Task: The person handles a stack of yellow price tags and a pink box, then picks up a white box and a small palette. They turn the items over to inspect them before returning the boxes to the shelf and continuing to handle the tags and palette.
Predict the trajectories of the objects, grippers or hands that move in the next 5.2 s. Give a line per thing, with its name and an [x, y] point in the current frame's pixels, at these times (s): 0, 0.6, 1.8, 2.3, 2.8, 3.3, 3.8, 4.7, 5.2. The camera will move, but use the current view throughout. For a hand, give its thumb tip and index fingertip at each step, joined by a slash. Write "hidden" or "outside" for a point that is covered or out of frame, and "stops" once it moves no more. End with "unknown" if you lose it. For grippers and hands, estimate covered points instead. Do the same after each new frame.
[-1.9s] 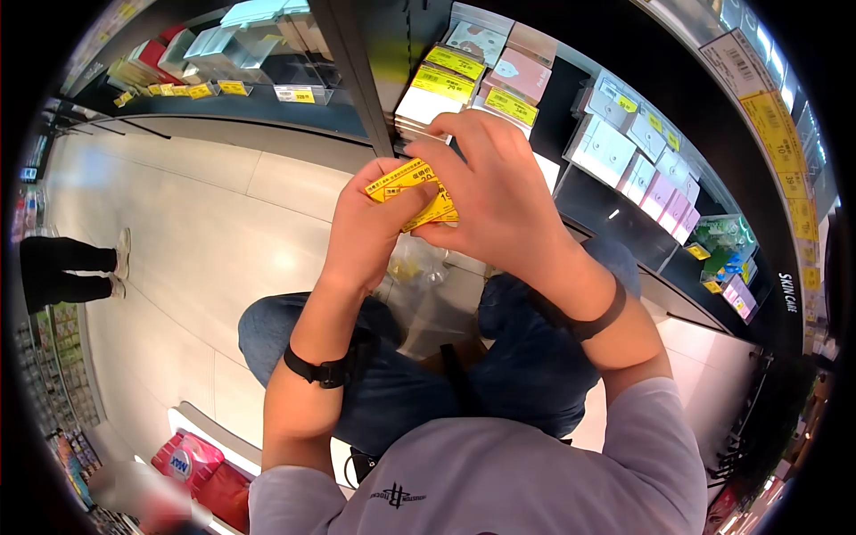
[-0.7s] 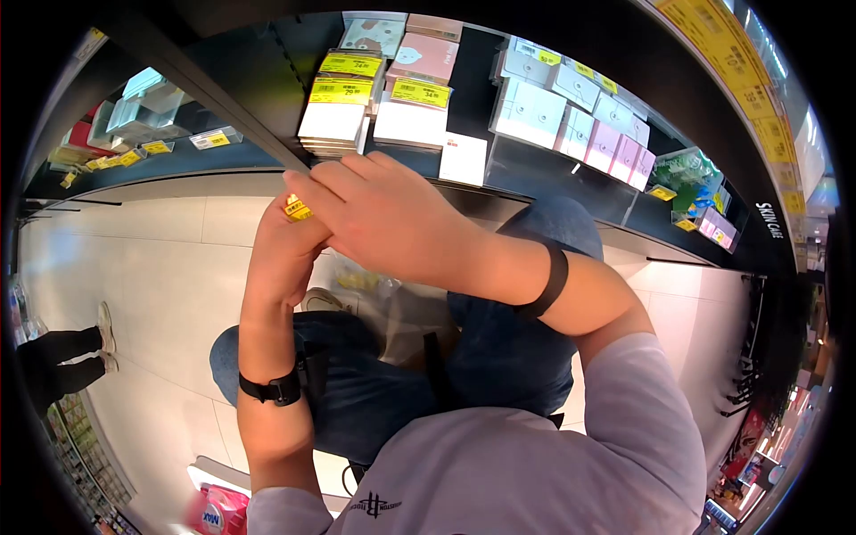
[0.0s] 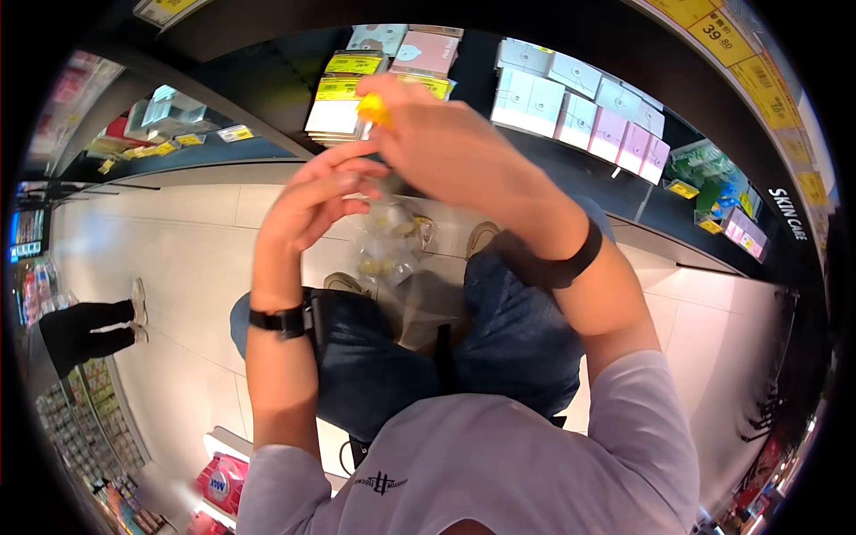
stack of yellow price tags: [373, 110] [415, 53] [356, 79] [361, 63] [348, 93] [373, 75] [348, 102] [321, 176] [405, 205]
small white palette: [456, 144] [465, 143] [309, 130] [324, 112] stops
left hand: [356, 171]/[379, 144] [486, 166]/[435, 142] [297, 160]/[297, 153] [325, 142]/[327, 127] [340, 148]/[330, 128] [344, 146]/[335, 130] [333, 142]/[335, 133] [307, 159]/[333, 150] [404, 197]/[400, 186]
right hand: [388, 142]/[364, 102] [405, 73]/[407, 35] [367, 87]/[355, 68] [353, 70]/[358, 59] [351, 99]/[340, 91] [377, 80]/[359, 70] [373, 116]/[328, 80] [336, 188]/[298, 156] [432, 21]/[445, 28]

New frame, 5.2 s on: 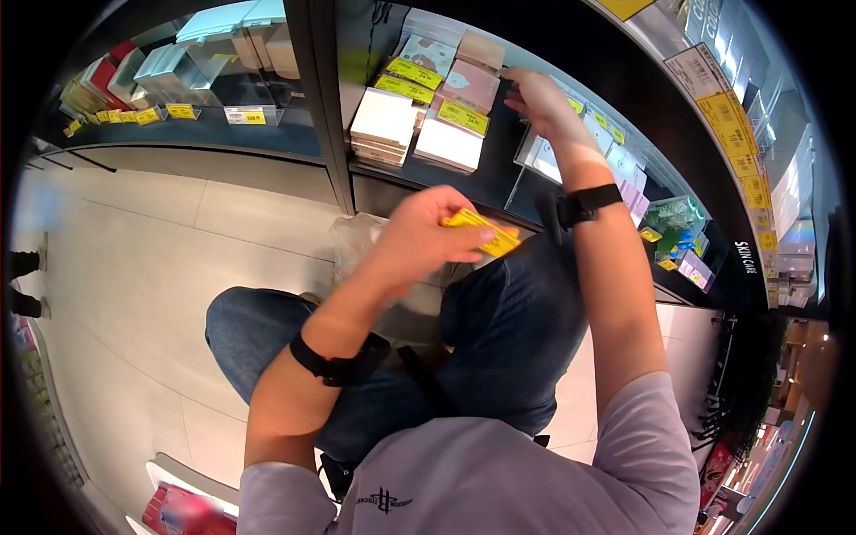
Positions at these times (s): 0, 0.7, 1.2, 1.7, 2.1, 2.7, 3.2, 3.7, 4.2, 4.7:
stack of yellow price tags: [481, 233] [492, 273] [482, 267] [475, 250] [467, 255] [479, 244] [435, 227] [437, 229] [438, 226] [433, 217]
pink patterned box: [471, 84] [471, 84] [462, 80] [540, 89] [524, 145] [494, 136] [443, 90] [425, 116] [429, 121] [502, 73]
left hand: [485, 225]/[476, 213] [497, 270]/[484, 259] [488, 263]/[484, 252] [485, 245]/[485, 240] [482, 252]/[487, 241] [493, 236]/[495, 220] [452, 223]/[459, 187] [448, 218]/[457, 182] [449, 218]/[459, 183] [445, 208]/[458, 174]
right hand: [502, 62]/[501, 69] [497, 67]/[493, 71] [483, 67]/[482, 76] [533, 71]/[518, 69] [502, 102]/[508, 121] [499, 113]/[475, 127] [493, 92]/[445, 95] [496, 95]/[439, 110] [501, 96]/[440, 111] [532, 64]/[516, 69]

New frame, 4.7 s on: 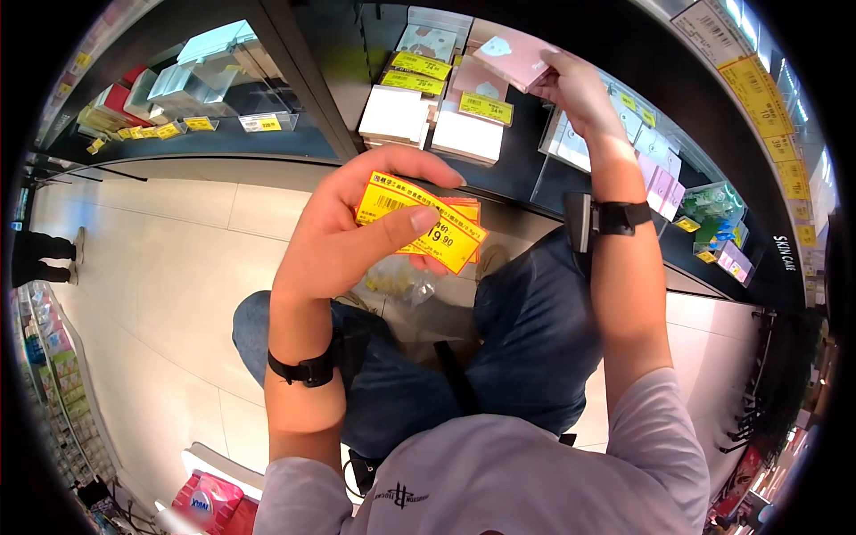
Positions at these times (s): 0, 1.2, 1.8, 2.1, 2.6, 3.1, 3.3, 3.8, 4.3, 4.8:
stack of yellow price tags: [421, 222] [387, 210] [392, 206] [399, 204] [409, 204] [426, 190] [432, 189] [436, 191] [403, 203] [438, 225]
pink patterned box: [514, 56] [480, 77] stops
yellow price label: [486, 108] [486, 108] [483, 114] [478, 116] [504, 139] [494, 174] [502, 175] [474, 167] [464, 166] [464, 166]
left hand: [432, 211]/[447, 173] [396, 199]/[409, 162] [401, 193]/[413, 161] [407, 189]/[420, 157] [420, 186]/[433, 157] [439, 174]/[450, 147] [443, 173]/[457, 145] [447, 172]/[458, 146] [411, 191]/[423, 161] [438, 213]/[451, 177]
right hand: [542, 44]/[527, 51] [485, 64]/[495, 65] [485, 88]/[511, 77] [490, 127]/[506, 106] [519, 151]/[521, 124] [509, 186]/[513, 168] [520, 187]/[524, 172] [472, 179]/[479, 159] [490, 135]/[504, 116] [505, 150]/[508, 117]

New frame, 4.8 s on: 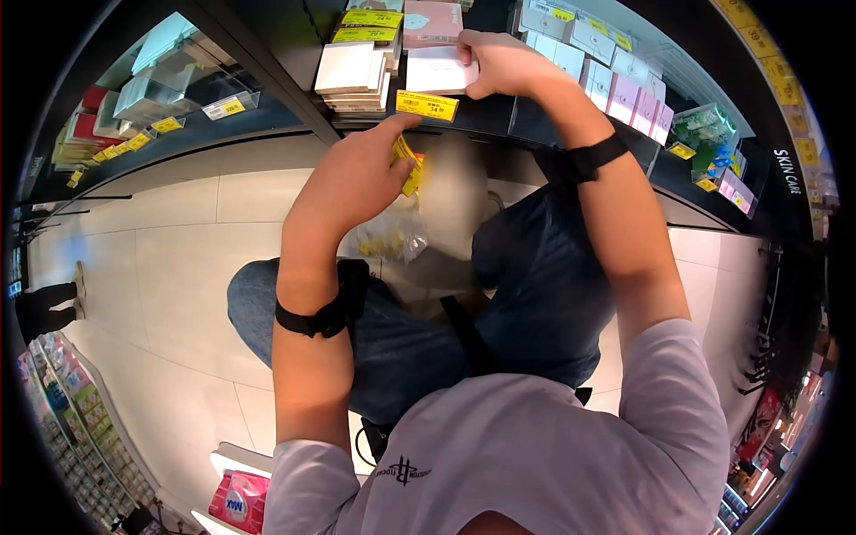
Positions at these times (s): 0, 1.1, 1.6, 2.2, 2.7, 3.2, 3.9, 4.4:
stack of yellow price tags: [408, 166] [344, 182] [328, 188] [300, 156] [428, 138] [430, 136] [438, 147] [437, 152]
white box: [440, 68] [389, 112] [352, 138] [450, 7] [439, 63] [434, 72] [424, 72] [424, 72]
left hand: [405, 153]/[414, 115] [339, 179]/[333, 80] [323, 193]/[315, 90] [307, 151]/[290, 62] [415, 132]/[424, 73] [418, 129]/[421, 82] [428, 139]/[424, 120] [425, 145]/[422, 117]
right hand: [472, 86]/[470, 52] [413, 184]/[356, 137] [379, 195]/[319, 141] [463, 61]/[442, 9] [468, 89]/[463, 38] [462, 90]/[464, 49] [457, 72]/[468, 76] outside

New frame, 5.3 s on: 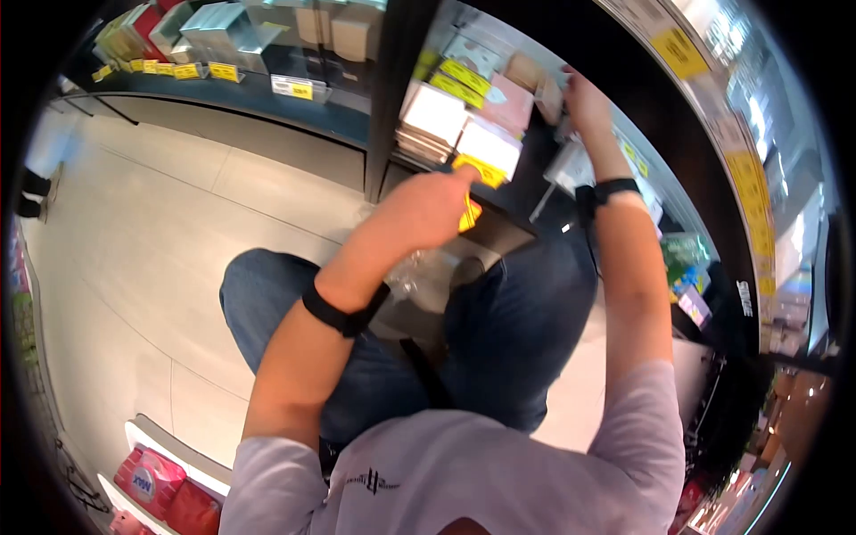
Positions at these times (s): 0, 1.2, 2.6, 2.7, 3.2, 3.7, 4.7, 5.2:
stack of yellow price tags: [468, 214] [458, 197] [465, 211] [466, 209] [450, 196] stops
beige box: [550, 98] [540, 119] [553, 86] [553, 82] [532, 79] [522, 71] [520, 78] [525, 67]
left hand: [463, 205]/[472, 176] [457, 187]/[461, 170] [465, 202]/[476, 189] [465, 201]/[474, 187] [447, 188]/[454, 177] [456, 190]/[467, 178] [453, 184]/[464, 175] [450, 184]/[456, 174]
right hand: [565, 79]/[566, 66] [541, 166]/[534, 77] [549, 129]/[550, 76] [557, 113]/[559, 70] [545, 88]/[516, 63] [533, 78]/[542, 67] [531, 71]/[550, 57] [519, 81]/[537, 57]

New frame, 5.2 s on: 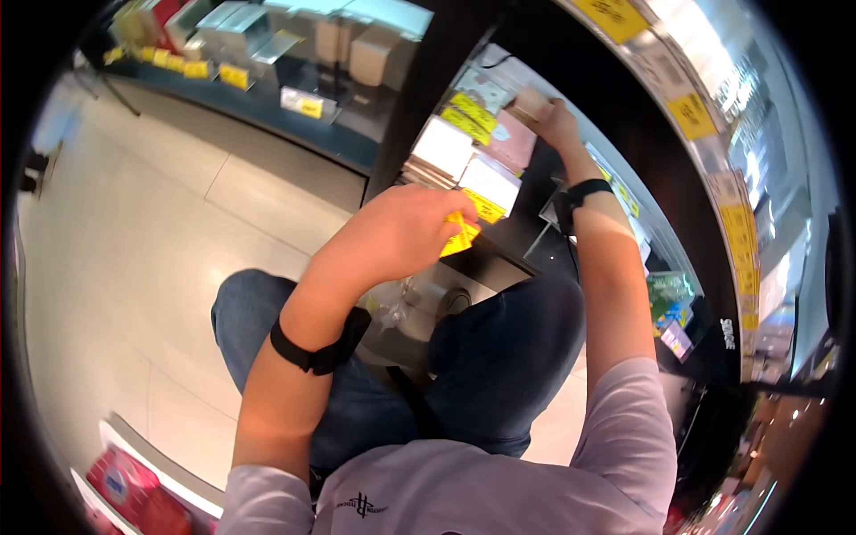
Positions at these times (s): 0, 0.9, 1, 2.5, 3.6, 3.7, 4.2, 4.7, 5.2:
stack of yellow price tags: [460, 234] [437, 224] [440, 225] [399, 194] [389, 168] [385, 167] [386, 166] [385, 167] [394, 167]
beige box: [530, 104] [522, 86] [528, 82] [458, 256] [531, 81] [524, 74] [523, 108] [518, 104] [520, 113]
left hand: [459, 222]/[464, 213] [432, 216]/[437, 207] [436, 216]/[443, 207] [406, 193]/[406, 174] [389, 154]/[400, 138] [389, 153]/[398, 138] [388, 153]/[396, 140] [389, 155]/[396, 143] [395, 152]/[404, 139]
right hand: [522, 118]/[542, 95] [511, 73]/[521, 54] [536, 58]/[543, 43] [414, 301]/[406, 261] [532, 95]/[548, 84] [526, 79]/[536, 64] [509, 80]/[520, 63] [493, 78]/[515, 68] [512, 84]/[505, 91]

